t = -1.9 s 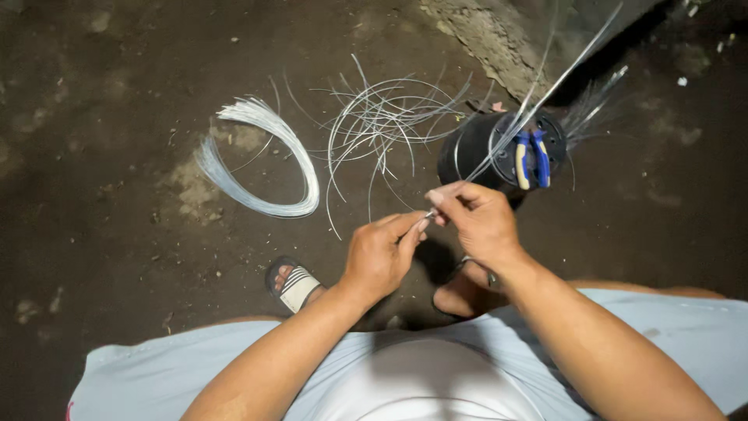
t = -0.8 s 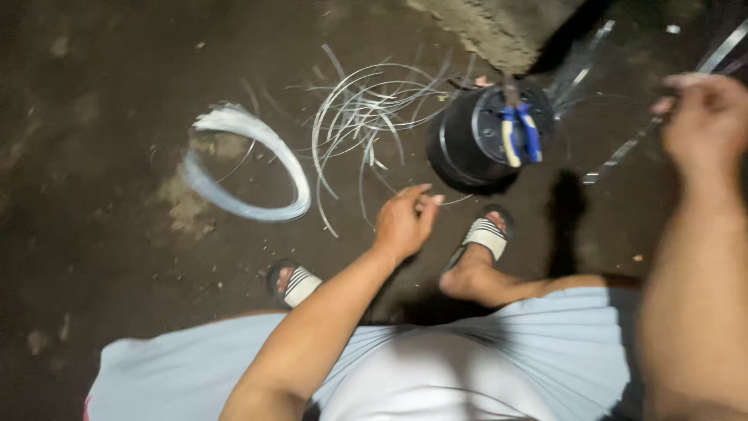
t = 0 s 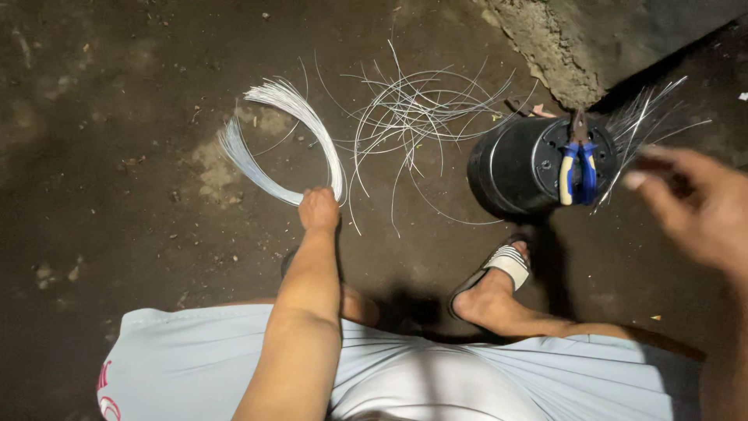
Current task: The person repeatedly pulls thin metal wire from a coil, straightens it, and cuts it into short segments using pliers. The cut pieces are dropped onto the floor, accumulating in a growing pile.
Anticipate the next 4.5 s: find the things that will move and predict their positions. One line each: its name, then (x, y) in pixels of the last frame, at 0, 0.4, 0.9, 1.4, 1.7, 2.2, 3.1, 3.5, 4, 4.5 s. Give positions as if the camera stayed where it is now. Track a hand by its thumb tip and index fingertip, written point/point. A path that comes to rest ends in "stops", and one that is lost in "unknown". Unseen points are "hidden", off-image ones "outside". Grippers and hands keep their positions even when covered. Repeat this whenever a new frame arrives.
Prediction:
thin wire strands with looped end: hidden hidden (364, 119) (536, 248) (512, 242) (488, 156) (534, 172) (540, 185) (459, 213) (464, 209)
left hand: (325, 195)/(328, 196) (338, 182)/(334, 182) (366, 100)/(356, 112) (516, 211)/(531, 198) (400, 125)/(380, 100) (395, 115)/(410, 115) (515, 187)/(518, 178) (527, 196)/(528, 187) (449, 136)/(464, 134) (414, 121)/(431, 118)
right hand: (636, 187)/(648, 156) (498, 276)/(493, 248) (477, 236)/(470, 222) (582, 168)/(579, 145) (593, 168)/(595, 149) (524, 198)/(521, 178) (541, 183)/(562, 165) (545, 188)/(560, 180) (460, 231)/(465, 208) (486, 227)/(489, 219)

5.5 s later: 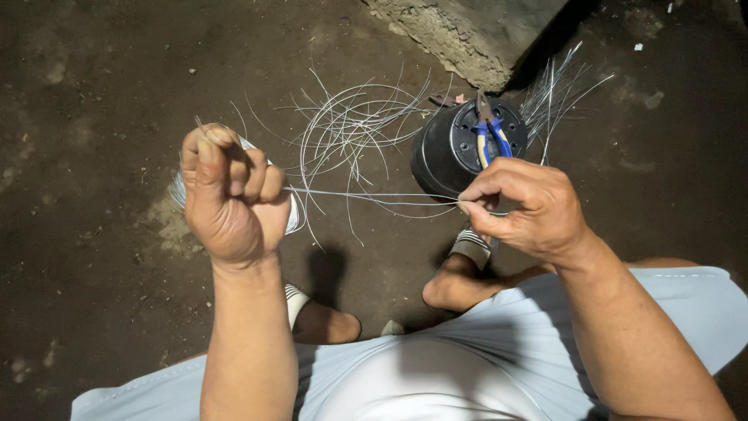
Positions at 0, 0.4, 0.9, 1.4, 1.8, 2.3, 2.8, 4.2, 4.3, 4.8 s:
thin wire strands with looped end: (368, 195) (366, 193) (426, 177) (430, 186) (429, 188) (426, 192) (427, 195) (435, 200) (435, 199) (428, 193)
left hand: (201, 149)/(226, 151) (198, 147)/(223, 151) (421, 186)/(410, 168) (427, 187)/(429, 187) (422, 186)/(425, 182) (424, 190)/(419, 192) (421, 197)/(416, 203) (434, 207)/(428, 207) (433, 205)/(427, 206) (425, 204)/(429, 170)
right hand: (465, 204)/(470, 196) (466, 204)/(470, 204) (445, 177)/(443, 177) (439, 194)/(438, 196) (442, 188)/(436, 193) (434, 192)/(433, 196) (443, 210)/(434, 192) (449, 203)/(444, 207) (445, 205)/(441, 207) (441, 198)/(444, 193)

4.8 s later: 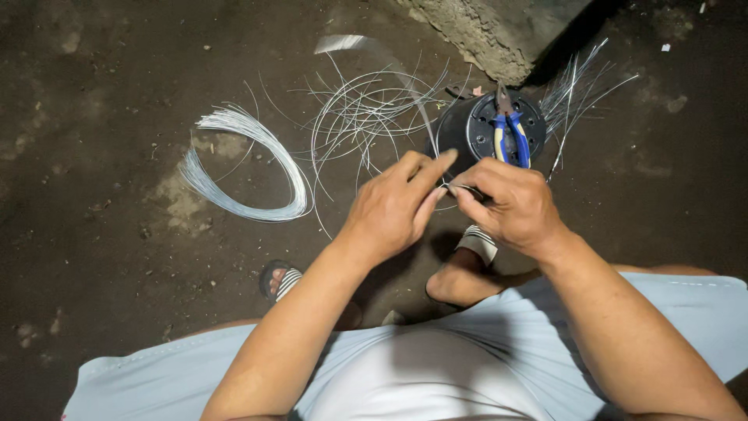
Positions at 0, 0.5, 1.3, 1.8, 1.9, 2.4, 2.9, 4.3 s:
thin wire strands with looped end: (444, 185) (468, 185) (392, 179) (312, 138) (308, 131) (307, 137) (360, 167) (413, 187)
left hand: (440, 195)/(447, 160) (449, 195)/(454, 192) (362, 224)/(335, 152) (303, 153)/(313, 137) (296, 146)/(306, 127) (296, 150)/(305, 137) (351, 171)/(363, 164) (396, 206)/(404, 207)
right hand: (456, 191)/(460, 185) (490, 171)/(517, 194) (414, 180)/(426, 188) (384, 184)/(380, 175) (384, 192)/(380, 179) (406, 193)/(403, 191) (432, 203)/(430, 204) (438, 170)/(437, 166)

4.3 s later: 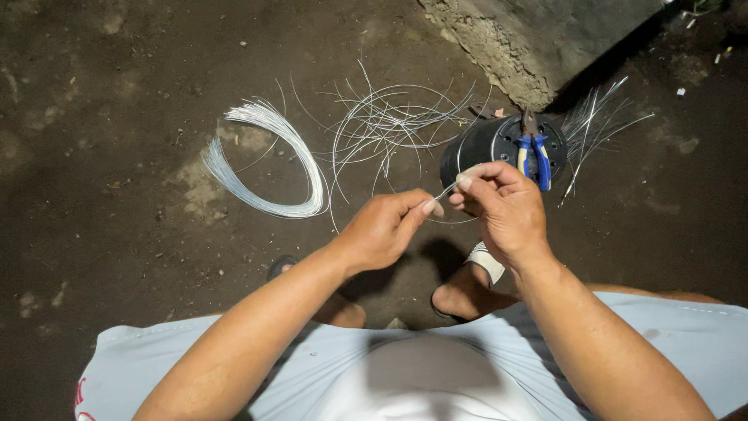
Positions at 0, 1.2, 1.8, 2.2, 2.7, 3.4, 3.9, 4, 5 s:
thin wire strands with looped end: (444, 194) (459, 174) (441, 188) (437, 187) (440, 191) (426, 194) (422, 197) (430, 207) (447, 227)
left hand: (428, 209)/(434, 213) (413, 209)/(423, 225) (435, 197)/(436, 196) (438, 202)/(440, 177) (436, 199)/(436, 189) (431, 197)/(432, 194) (427, 198)/(426, 192) (431, 213)/(433, 204) (436, 235)/(445, 226)
right hand: (469, 181)/(468, 177) (519, 133)/(517, 140) (456, 181)/(450, 186) (456, 186)/(449, 194) (458, 185)/(447, 199) (460, 194)/(449, 195) (433, 222)/(431, 207) (453, 227)/(450, 215) (474, 228)/(470, 221)

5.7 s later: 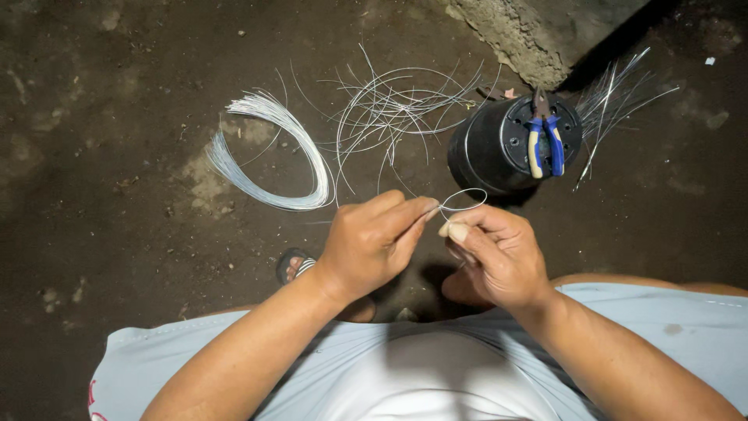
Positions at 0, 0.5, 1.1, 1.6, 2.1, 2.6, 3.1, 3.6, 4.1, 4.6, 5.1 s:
thin wire strands with looped end: (432, 210) (441, 235) (431, 212) (436, 223) (443, 245) (398, 210) (419, 227) (430, 234) (432, 246) (428, 242) (412, 232)
left hand: (423, 217)/(434, 202) (434, 247)/(439, 233) (418, 230)/(428, 213) (429, 234)/(429, 224) (435, 254)/(437, 241) (393, 222)/(400, 209) (420, 234)/(417, 227) (426, 243)/(420, 238) (419, 261)/(416, 256) (422, 255)/(413, 247) (408, 237)/(400, 235)
right hand: (458, 230)/(447, 232) (467, 224)/(465, 225) (451, 225)/(442, 231) (453, 228)/(461, 220) (459, 237)/(451, 247) (474, 267)/(482, 288) (439, 232)/(445, 221) (448, 240)/(446, 228) (447, 237)/(444, 245) (445, 241)/(446, 248) (436, 244)/(446, 240)

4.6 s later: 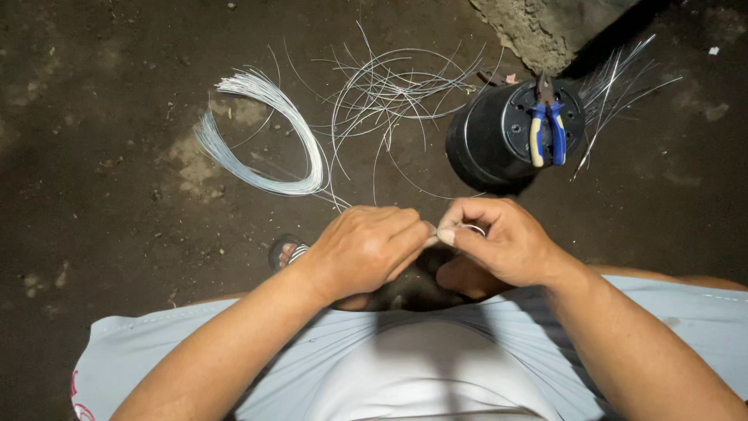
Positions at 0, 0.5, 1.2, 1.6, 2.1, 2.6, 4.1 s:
blue and cream handled pliers: (545, 117) (545, 117) (545, 117) (544, 116) (516, 115) (429, 216) (416, 220)
thin wire strands with looped end: (430, 234) (414, 223) (408, 163) (419, 122) (433, 106) (456, 129) (457, 101)
left hand: (425, 247)/(416, 239) (410, 228)/(401, 225) (410, 207)/(409, 189) (405, 196)/(408, 178) (394, 192)/(398, 175) (387, 196)/(385, 156) (391, 184)/(400, 190)
right hand: (447, 233)/(447, 241) (438, 235)/(449, 232) (424, 198)/(416, 205) (531, 141)/(573, 115) (522, 135)/(539, 128) (438, 231)/(451, 233) (427, 234)/(434, 230)

